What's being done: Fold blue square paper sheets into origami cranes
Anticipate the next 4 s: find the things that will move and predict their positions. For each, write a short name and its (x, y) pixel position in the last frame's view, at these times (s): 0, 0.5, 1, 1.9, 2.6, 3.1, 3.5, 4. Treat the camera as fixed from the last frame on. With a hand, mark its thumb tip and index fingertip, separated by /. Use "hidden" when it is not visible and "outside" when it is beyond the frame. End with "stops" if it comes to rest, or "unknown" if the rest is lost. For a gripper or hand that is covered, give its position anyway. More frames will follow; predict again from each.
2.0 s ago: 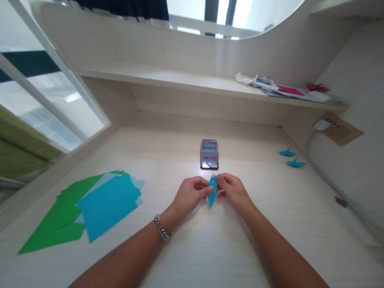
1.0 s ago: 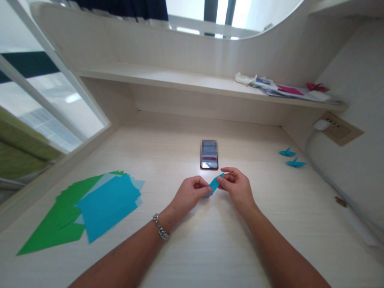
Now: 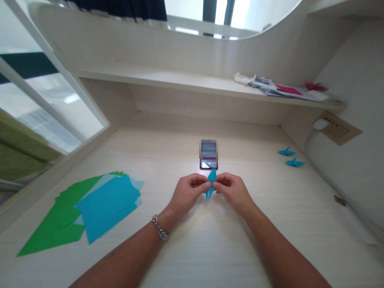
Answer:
blue origami paper crane: (211, 183) (211, 187) (211, 187) (209, 185) (211, 182) (212, 191) stops
left hand: (212, 185)/(210, 183) (212, 188)/(210, 184) (211, 187)/(211, 185) (210, 185)/(203, 176) (210, 184)/(211, 181) (210, 187)/(210, 184) stops

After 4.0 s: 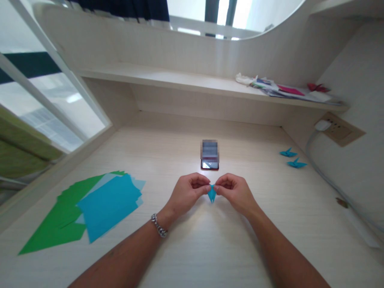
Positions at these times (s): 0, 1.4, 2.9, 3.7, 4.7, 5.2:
blue origami paper crane: (212, 193) (213, 185) (211, 176) (211, 177) (210, 179) (210, 181)
right hand: (215, 189)/(216, 187) (214, 185)/(217, 175) (213, 184)/(212, 181) (214, 184)/(212, 181) stops

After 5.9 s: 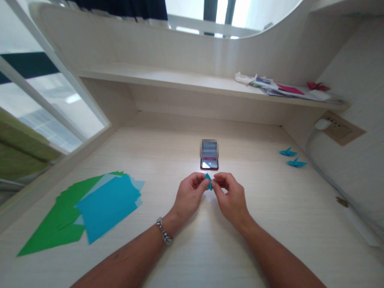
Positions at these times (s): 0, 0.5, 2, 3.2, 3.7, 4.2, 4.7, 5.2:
right hand: (214, 183)/(214, 178) (210, 187)/(214, 182) (207, 190)/(210, 195) (214, 185)/(212, 181) (214, 188)/(212, 186) (216, 186)/(211, 187) (216, 185)/(212, 186) (215, 184)/(213, 184)

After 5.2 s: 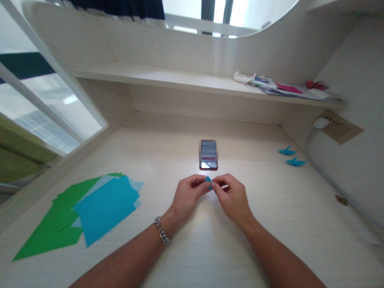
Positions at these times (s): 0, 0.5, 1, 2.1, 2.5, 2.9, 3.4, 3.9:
left hand: (211, 185)/(211, 182) (212, 184)/(211, 187) (213, 184)/(209, 179) (214, 187)/(211, 188) (211, 182)/(210, 188) (209, 183)/(205, 180) (209, 184)/(206, 181) (210, 186)/(207, 197)
right hand: (214, 184)/(212, 184) (213, 185)/(211, 187) (212, 183)/(211, 186) (212, 186)/(211, 186) (213, 185)/(213, 185) (215, 183)/(215, 173) (212, 186)/(213, 191) (209, 187)/(213, 191)

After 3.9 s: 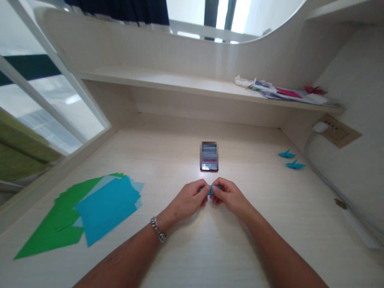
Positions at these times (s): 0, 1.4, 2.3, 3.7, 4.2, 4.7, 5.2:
blue origami paper crane: (212, 190) (214, 185) (211, 183) (214, 179) (216, 177) (212, 170) (213, 170)
left hand: (211, 188)/(208, 198) (211, 183)/(209, 192) (205, 180)/(202, 189) (205, 177)/(203, 187) (206, 178)/(202, 188) (205, 175)/(205, 182) (208, 178)/(208, 184)
right hand: (210, 188)/(214, 192) (218, 182)/(219, 187) (223, 179)/(223, 186) (222, 176)/(221, 180) (223, 175)/(222, 179) (217, 178)/(220, 174) (217, 178)/(216, 179)

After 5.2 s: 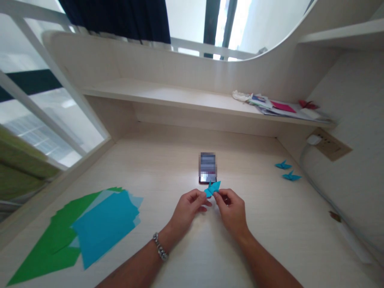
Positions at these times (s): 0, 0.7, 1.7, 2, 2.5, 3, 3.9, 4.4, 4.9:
blue origami paper crane: (212, 189) (231, 177) (288, 185) (300, 187) stops
left hand: (207, 195)/(207, 201) (211, 203)/(210, 212) (216, 206)/(212, 210) (216, 206)/(211, 209) (217, 206)/(211, 209) (216, 206)/(211, 210) (215, 206)/(210, 215) (212, 209)/(210, 216) (209, 209)/(209, 215)
right hand: (216, 195)/(215, 195) (235, 180)/(235, 181) unknown

